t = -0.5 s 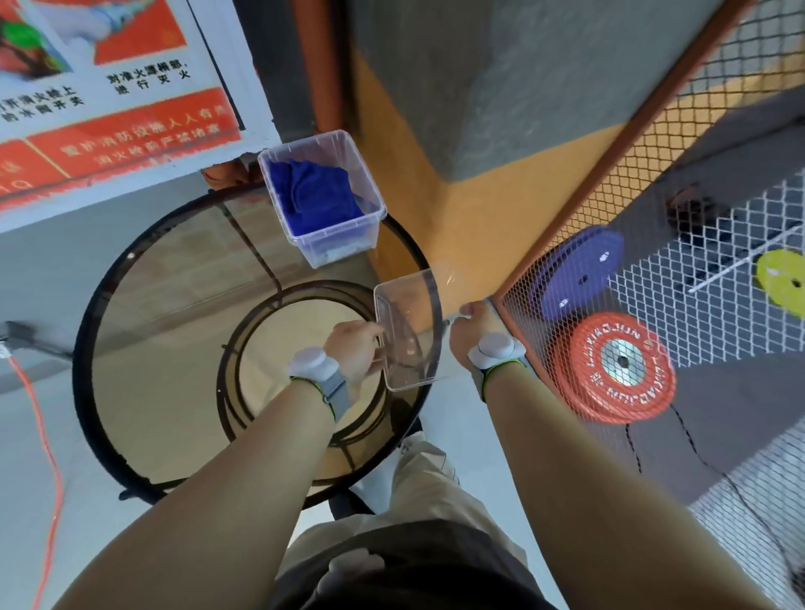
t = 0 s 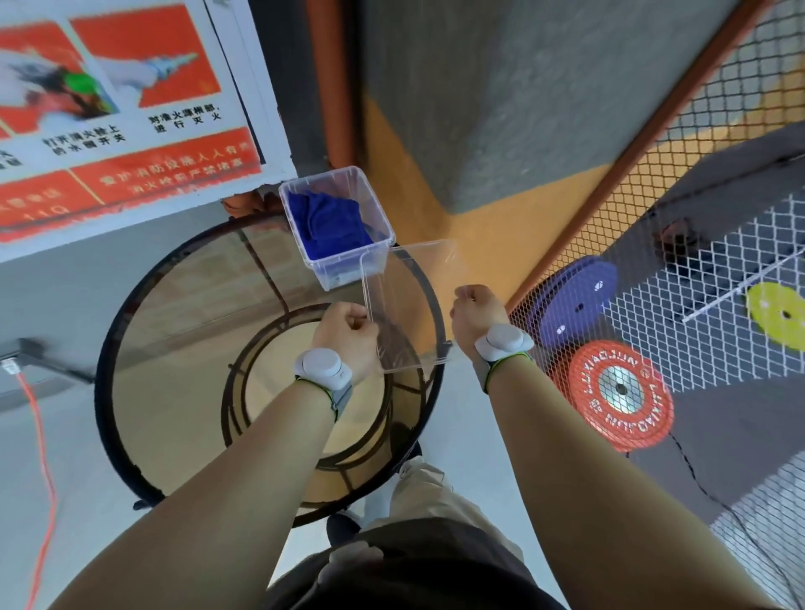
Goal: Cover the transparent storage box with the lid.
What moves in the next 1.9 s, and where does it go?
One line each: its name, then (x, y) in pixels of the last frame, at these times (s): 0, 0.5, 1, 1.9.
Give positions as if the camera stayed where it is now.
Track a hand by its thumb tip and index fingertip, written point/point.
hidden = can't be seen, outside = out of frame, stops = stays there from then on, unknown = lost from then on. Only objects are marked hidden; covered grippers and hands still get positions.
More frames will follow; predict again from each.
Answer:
transparent plastic lid: (415, 304) (362, 222) (336, 210) (337, 212)
left hand: (370, 321)/(366, 311) (318, 238)/(314, 231) (303, 229)/(294, 216) (325, 214)/(297, 199)
right hand: (462, 296)/(454, 292) (402, 212)/(404, 205) (375, 199)/(378, 188) (351, 178)/(351, 156)

